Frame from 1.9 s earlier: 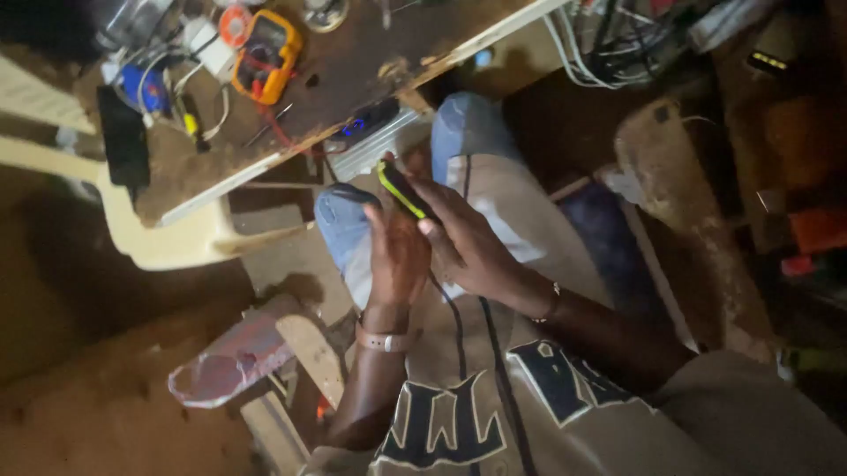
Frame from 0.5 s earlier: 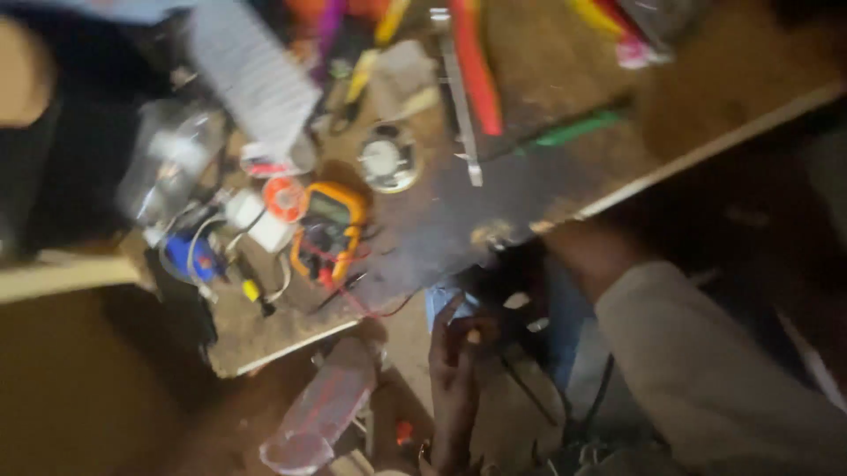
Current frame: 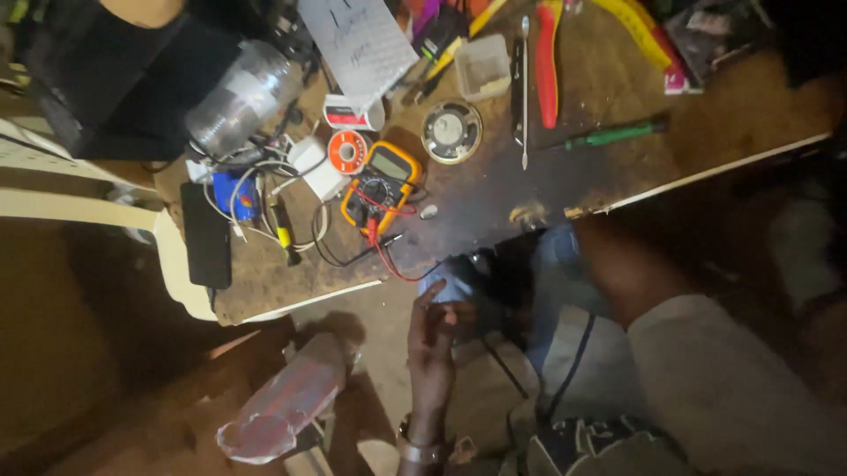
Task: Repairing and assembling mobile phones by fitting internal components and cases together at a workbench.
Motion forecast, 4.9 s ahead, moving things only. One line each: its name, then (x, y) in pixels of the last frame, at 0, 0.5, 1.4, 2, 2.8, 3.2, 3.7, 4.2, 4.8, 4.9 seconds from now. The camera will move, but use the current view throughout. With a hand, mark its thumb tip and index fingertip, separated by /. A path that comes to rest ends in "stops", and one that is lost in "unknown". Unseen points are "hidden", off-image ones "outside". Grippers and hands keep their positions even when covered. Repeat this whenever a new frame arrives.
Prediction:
black keypad phone with square silver button and lime trim: hidden (598, 208) (671, 468) outside outside outside outside outside (554, 423) (537, 435)
blue-backed keypad phone: (463, 280) (482, 288) outside outside outside outside outside (535, 473) (517, 391) (523, 382)
left hand: (450, 315)/(444, 285) (490, 337)/(489, 306) outside outside outside/(554, 431) outside/(568, 444) outside/(577, 458) (493, 433)/(566, 463) (515, 405)/(503, 353) (515, 394)/(503, 347)
right hand: (557, 164)/(557, 150) (612, 191)/(615, 174) outside/(613, 441) outside outside outside outside outside (541, 438)/(556, 420) (541, 451)/(528, 427)

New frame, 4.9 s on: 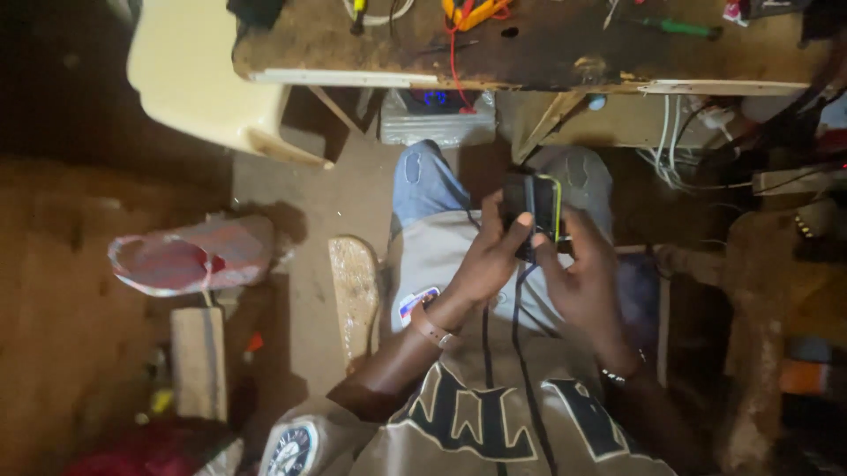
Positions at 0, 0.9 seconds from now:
black keypad phone with square silver button and lime trim: (547, 214) (622, 131)
blue-backed keypad phone: (521, 214) (614, 152)
left hand: (518, 211)/(511, 189) (596, 203)/(566, 172)
right hand: (543, 230)/(542, 206) (614, 159)/(614, 143)

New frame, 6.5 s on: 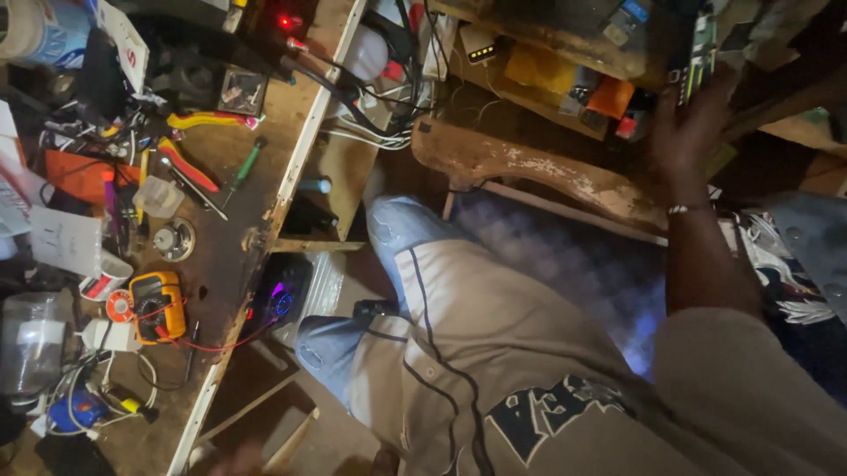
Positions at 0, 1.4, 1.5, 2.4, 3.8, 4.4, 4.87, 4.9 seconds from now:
black keypad phone with square silver button and lime trim: hidden (364, 340) (358, 341) (351, 346) (365, 370) (350, 359) (345, 369) (345, 370)
small green circuit board: (705, 46) (374, 353) (373, 354) (367, 357) (413, 248) (674, 79) hidden hidden
black keypad phone with yellow-green sides: (693, 69) (384, 333) (378, 333) (369, 338) (369, 354) (357, 343) (370, 357) (377, 344)
dark keypad phone with pale screen and green stripe: (682, 79) (378, 314) (371, 316) (363, 322) (373, 336) (353, 326) (357, 336) (357, 337)
right hand: (677, 83)/(718, 63) (384, 384)/(370, 339) (383, 385)/(369, 338) (379, 382)/(367, 345) (443, 235)/(435, 236) (680, 98)/(701, 87) (594, 100)/(568, 97) (556, 129)/(533, 127)

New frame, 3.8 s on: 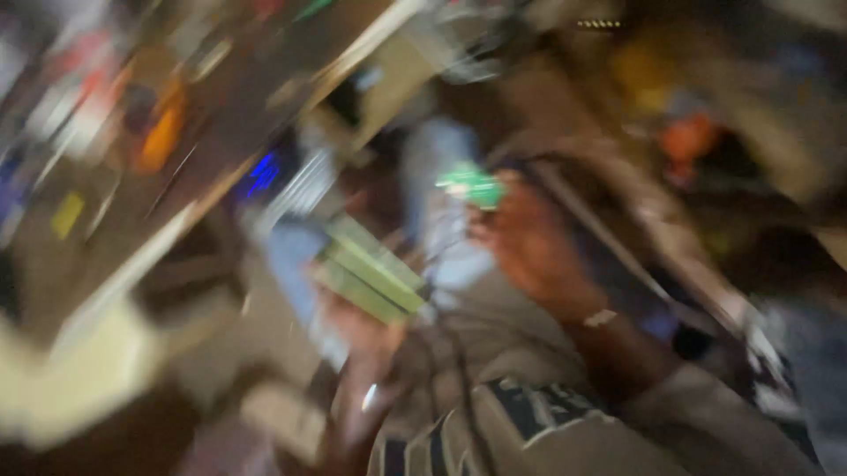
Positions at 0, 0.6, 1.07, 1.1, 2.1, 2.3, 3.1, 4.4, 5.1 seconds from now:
black keypad phone with square silver button and lime trim: (360, 288) (361, 271) (351, 279) (351, 279) (330, 296) (318, 301) (320, 296) (345, 259) (338, 263)
small green circuit board: (471, 186) (766, 141) hidden hidden hidden hidden hidden hidden hidden
black keypad phone with yellow-green sides: (371, 274) (374, 258) (374, 277) (388, 267) (360, 300) (357, 291) (346, 272) (417, 189) (405, 202)
dark keypad phone with pale screen and green stripe: (381, 258) (376, 238) (377, 251) (377, 252) (380, 280) (416, 239) (376, 257) (443, 181) (429, 191)
left hand: (314, 271)/(365, 231) (311, 244)/(364, 190) (349, 264)/(388, 227) (365, 258)/(391, 231) (339, 302)/(355, 200) (327, 305)/(348, 198) (290, 283)/(317, 189) (291, 278)/(316, 196) (294, 274)/(306, 203)
right hand: (511, 187)/(500, 184) (759, 162)/(785, 160) (680, 125)/(656, 110) (633, 136)/(611, 123) (390, 312)/(396, 247) (410, 281)/(427, 223) (385, 306)/(367, 240) (434, 228)/(444, 152) (427, 240)/(426, 170)

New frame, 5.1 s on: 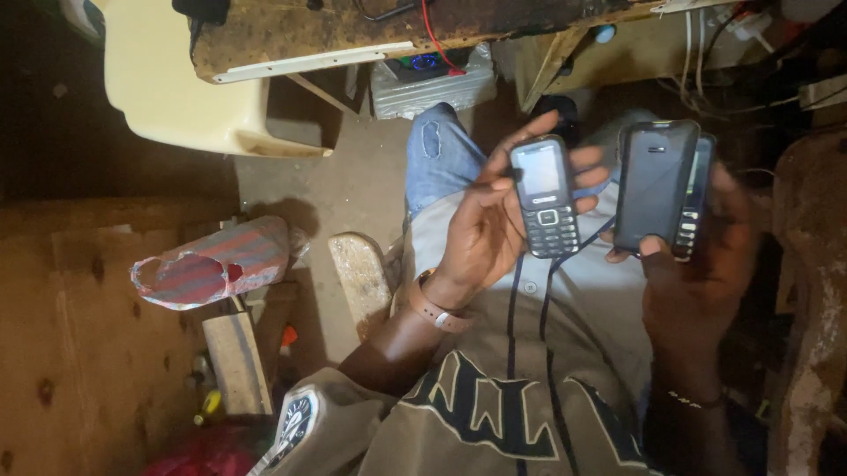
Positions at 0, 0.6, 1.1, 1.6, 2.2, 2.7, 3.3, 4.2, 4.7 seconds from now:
black keypad phone with square silver button and lime trim: (545, 197) (532, 222) (517, 253) (519, 255) (518, 256) (519, 254) (522, 253) (537, 241) (566, 213)
black keypad phone with yellow-green sides: (654, 189) (566, 196) (555, 217) (557, 217) (555, 213) (558, 208) (562, 208) (573, 193) (589, 229)
dark keypad phone with pale screen and green stripe: (693, 198) (588, 205) (621, 223) (626, 223) (624, 218) (622, 211) (626, 212) (628, 200) (685, 203)
left hand: (514, 179)/(550, 120) (572, 209)/(564, 178) (526, 227)/(562, 214) (527, 229)/(567, 211) (526, 229)/(564, 197) (537, 227)/(569, 191) (542, 227)/(573, 192) (576, 218)/(590, 188) (588, 247)/(606, 225)
right hand: (643, 238)/(709, 176) (568, 253)/(602, 192) (625, 257)/(644, 201) (629, 260)/(655, 204) (618, 268)/(656, 201) (614, 263)/(651, 191) (614, 265)/(658, 195) (578, 268)/(655, 184) (622, 207)/(638, 184)

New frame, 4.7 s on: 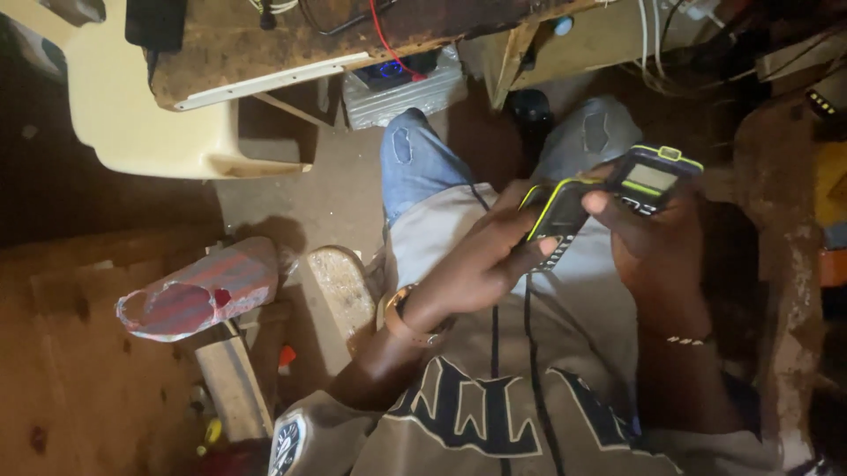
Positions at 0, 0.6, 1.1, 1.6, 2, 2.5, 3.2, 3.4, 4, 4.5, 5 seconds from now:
black keypad phone with square silver button and lime trim: (532, 209) (539, 221) (537, 221) (531, 257) (513, 233) (469, 196) (231, 119) (177, 101) (236, 139) (491, 200) (519, 205)
black keypad phone with yellow-green sides: (559, 222) (625, 219) (615, 224) (599, 205) (569, 207) (504, 172) (301, 80) (215, 64) (212, 30) (212, 30) (227, 28)
dark keypad phone with pale screen and green stripe: (648, 188) (734, 176) (735, 185) (705, 194) (675, 183) (539, 160) hidden hidden hidden hidden hidden
left hand: (556, 241)/(573, 217) (565, 265)/(583, 214) (561, 260)/(578, 209) (540, 226)/(568, 248) (536, 230)/(548, 241) (494, 195)/(505, 181) (301, 119)/(303, 127) (225, 71)/(222, 95) (260, 119)/(240, 97) (466, 179)/(482, 129) (251, 51)/(208, 31)
right hand: (589, 198)/(603, 174) (681, 189)/(681, 173) (661, 222)/(674, 183) (644, 193)/(664, 187) (620, 186)/(658, 171) (521, 196)/(542, 146) (545, 215)/(534, 184) (563, 223)/(549, 197) (556, 223)/(544, 202) (492, 239)/(499, 201) (514, 243)/(517, 228)

